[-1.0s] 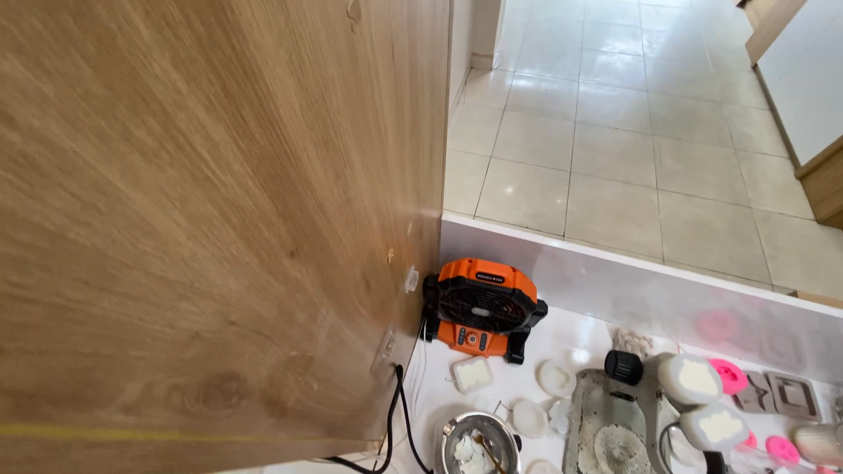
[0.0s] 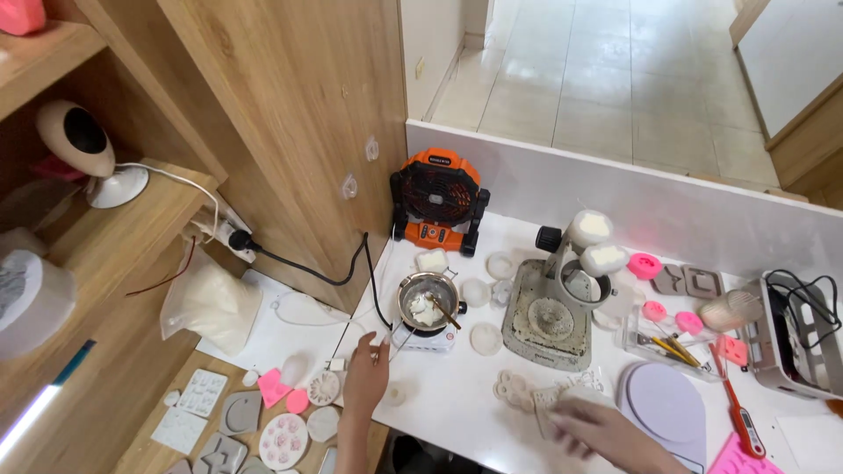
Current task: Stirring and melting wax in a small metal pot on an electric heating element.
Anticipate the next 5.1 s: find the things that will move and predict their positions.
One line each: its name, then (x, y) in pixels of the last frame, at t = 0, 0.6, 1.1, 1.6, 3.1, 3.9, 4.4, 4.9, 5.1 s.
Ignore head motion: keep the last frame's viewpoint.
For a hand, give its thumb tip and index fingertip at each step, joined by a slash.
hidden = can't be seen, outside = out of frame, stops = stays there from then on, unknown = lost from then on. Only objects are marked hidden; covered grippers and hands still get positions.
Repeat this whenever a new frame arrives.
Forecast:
metal stirring spoon: (445, 312) (463, 296) (453, 279) (448, 288) (442, 288) (435, 283) (440, 284) (451, 286) (454, 278)
small metal pot with wire handle: (427, 302) (439, 295) (443, 286) (442, 288) (432, 294) (434, 284) (434, 289) (442, 283) (442, 284)
left hand: (388, 347)/(377, 337) (417, 339)/(409, 330) (436, 335)/(424, 314) (432, 338)/(423, 315) (431, 350)/(397, 320) (427, 346)/(404, 319) (427, 348)/(408, 321) (428, 339)/(418, 315) (428, 339)/(417, 314)
right hand: (538, 396)/(531, 393) (466, 299)/(468, 294) (450, 266)/(452, 262) (463, 279)/(458, 279) (450, 283)/(450, 274) (442, 289)/(441, 278) (456, 288)/(445, 274) (458, 277)/(453, 281) (460, 273)/(465, 275)

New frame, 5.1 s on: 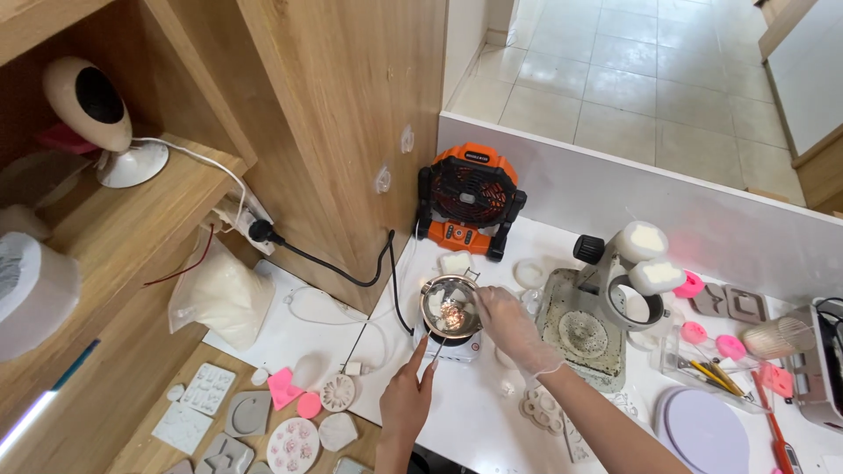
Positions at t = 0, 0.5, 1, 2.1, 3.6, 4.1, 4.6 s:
right hand: (476, 301)/(480, 303) (474, 300)/(477, 296) (471, 300)/(479, 310) (469, 291)/(465, 296) (483, 299)/(487, 297) stops

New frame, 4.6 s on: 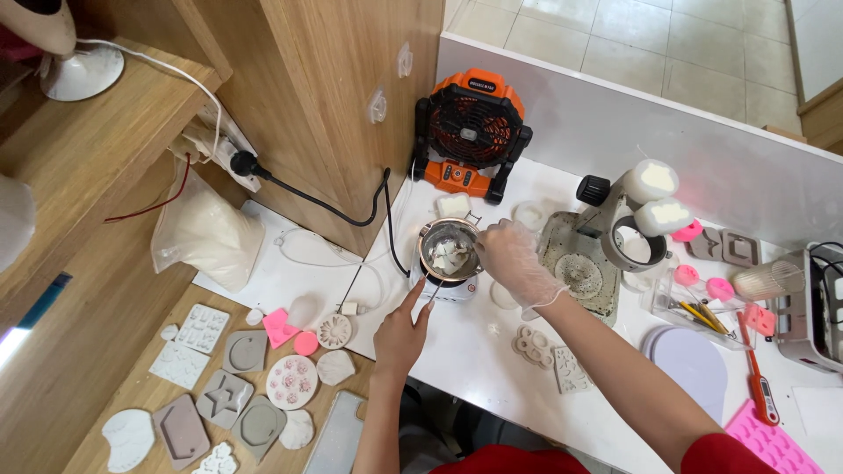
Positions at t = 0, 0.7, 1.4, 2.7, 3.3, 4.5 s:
right hand: (481, 245)/(485, 246) (463, 241)/(470, 240) (463, 243)/(477, 236) (458, 232)/(459, 239) (468, 236)/(475, 240) (486, 244)/(492, 248)

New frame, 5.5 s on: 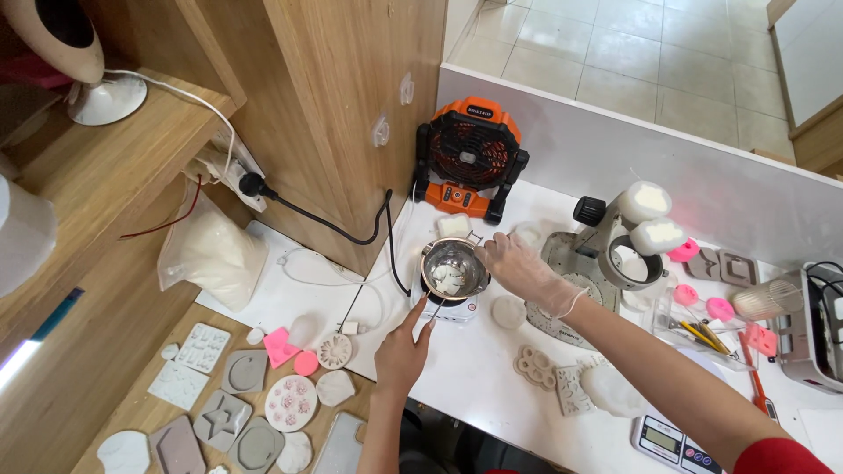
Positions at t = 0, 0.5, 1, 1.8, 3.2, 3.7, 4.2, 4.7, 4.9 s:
right hand: (500, 261)/(480, 242) (499, 255)/(494, 256) (504, 256)/(492, 247) (504, 264)/(496, 261) (475, 274)/(463, 265) (479, 272)/(470, 265) (487, 269)/(473, 253) (479, 263)/(471, 266) (479, 263)/(470, 266)

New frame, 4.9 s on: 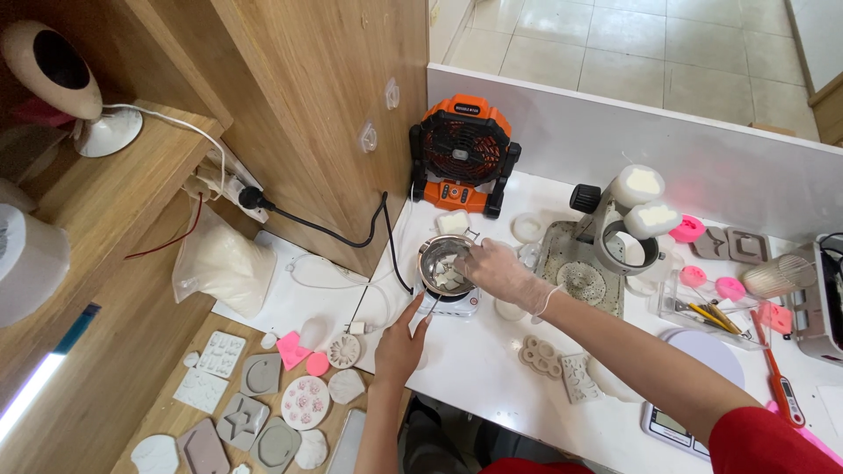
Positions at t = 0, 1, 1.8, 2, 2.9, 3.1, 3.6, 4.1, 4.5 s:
metal stirring spoon: (454, 265) (452, 268) (472, 257) (468, 257) (462, 273) (461, 265) (463, 260) (463, 266) (464, 256)
right hand: (476, 257)/(468, 261) (472, 269)/(462, 265) (478, 260)/(480, 258) (479, 254)/(482, 255) (483, 264)/(488, 269) (480, 258)/(481, 261) (476, 258)/(476, 255) (484, 257)/(479, 254) (484, 250)/(481, 248)

